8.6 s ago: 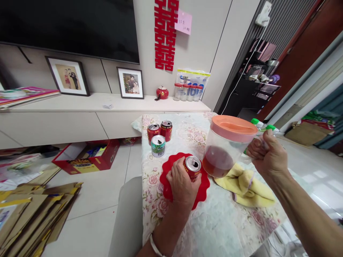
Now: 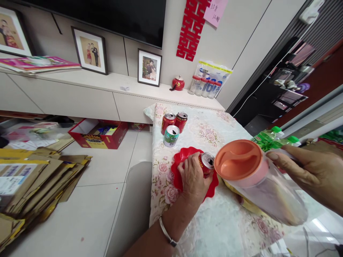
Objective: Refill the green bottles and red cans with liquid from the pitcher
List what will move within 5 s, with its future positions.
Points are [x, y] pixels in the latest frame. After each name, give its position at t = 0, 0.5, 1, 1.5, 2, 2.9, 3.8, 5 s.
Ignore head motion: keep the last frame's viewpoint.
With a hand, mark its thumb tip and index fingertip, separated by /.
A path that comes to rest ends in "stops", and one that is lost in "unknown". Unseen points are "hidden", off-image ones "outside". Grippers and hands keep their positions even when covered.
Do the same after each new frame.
clear pitcher with orange lid: hidden [270, 156] [230, 131] [221, 134] stops
open red can: [205, 166] [204, 167] [202, 166] [201, 166] [201, 165] [211, 177] [210, 176] [208, 174]
yellow cloth: [248, 200] [248, 200] [248, 200] [248, 200] [264, 192] [274, 197] [267, 204] [253, 197]
left hand: [208, 170]/[200, 154] [206, 170]/[199, 154] [205, 168]/[198, 154] [205, 168]/[197, 153] [206, 168]/[197, 152] [220, 180]/[210, 161] [220, 180]/[209, 162] [211, 182]/[203, 159]

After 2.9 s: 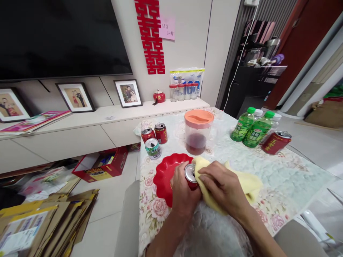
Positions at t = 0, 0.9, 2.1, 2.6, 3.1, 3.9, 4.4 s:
open red can: [191, 178] [190, 178] [189, 176] [187, 175] [188, 177] [186, 177] [183, 176]
yellow cloth: [228, 185] [227, 194] [228, 188] stops
left hand: [200, 179]/[188, 163] [200, 178]/[187, 164] [193, 183]/[182, 162] [196, 177]/[181, 160] [193, 184]/[183, 163] [193, 180]/[182, 164] [193, 179]/[180, 162]
right hand: [204, 174]/[200, 176] [206, 177]/[205, 182] [201, 175]/[198, 175] [198, 176]/[199, 177] [201, 173]/[198, 178] [199, 171]/[196, 170] [196, 175]/[191, 177]

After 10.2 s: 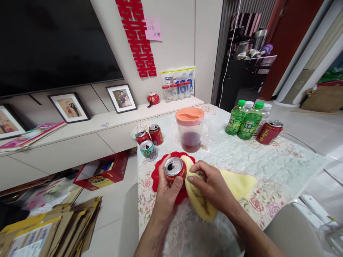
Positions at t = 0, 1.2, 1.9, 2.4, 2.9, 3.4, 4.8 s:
left hand: [178, 172]/[169, 158] [182, 174]/[171, 158] [184, 175]/[175, 159] [175, 176]/[166, 159] [179, 175]/[166, 158] [186, 176]/[176, 160] [189, 177]/[171, 159]
right hand: [190, 176]/[191, 176] [190, 178]/[189, 178] [188, 178]/[185, 180] [193, 172]/[191, 173] [192, 173]/[192, 177] [194, 173]/[190, 170] [194, 178]/[192, 176]

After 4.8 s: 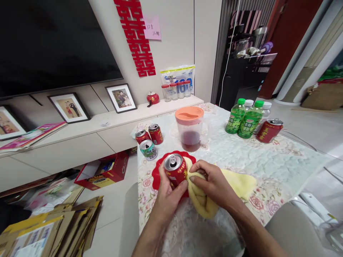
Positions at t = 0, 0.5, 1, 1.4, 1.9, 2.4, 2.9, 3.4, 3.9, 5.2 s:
open red can: [176, 171] [183, 178] [176, 175] [176, 175] [173, 173] [181, 176] [171, 171] [179, 173] [178, 174] [172, 175]
left hand: [188, 176]/[171, 158] [199, 185]/[180, 162] [195, 183]/[169, 160] [194, 180]/[172, 161] [186, 177]/[169, 159] [196, 181]/[178, 161] [181, 175]/[166, 160] [191, 179]/[175, 160] [194, 178]/[178, 161] [187, 182]/[171, 162]
right hand: [194, 176]/[191, 175] [198, 167]/[193, 168] [188, 181]/[184, 184] [190, 172]/[189, 172] [192, 175]/[191, 175] [195, 174]/[192, 174] [192, 178]/[190, 180] [193, 171]/[192, 172] [190, 183]/[183, 190] [190, 174]/[189, 176]

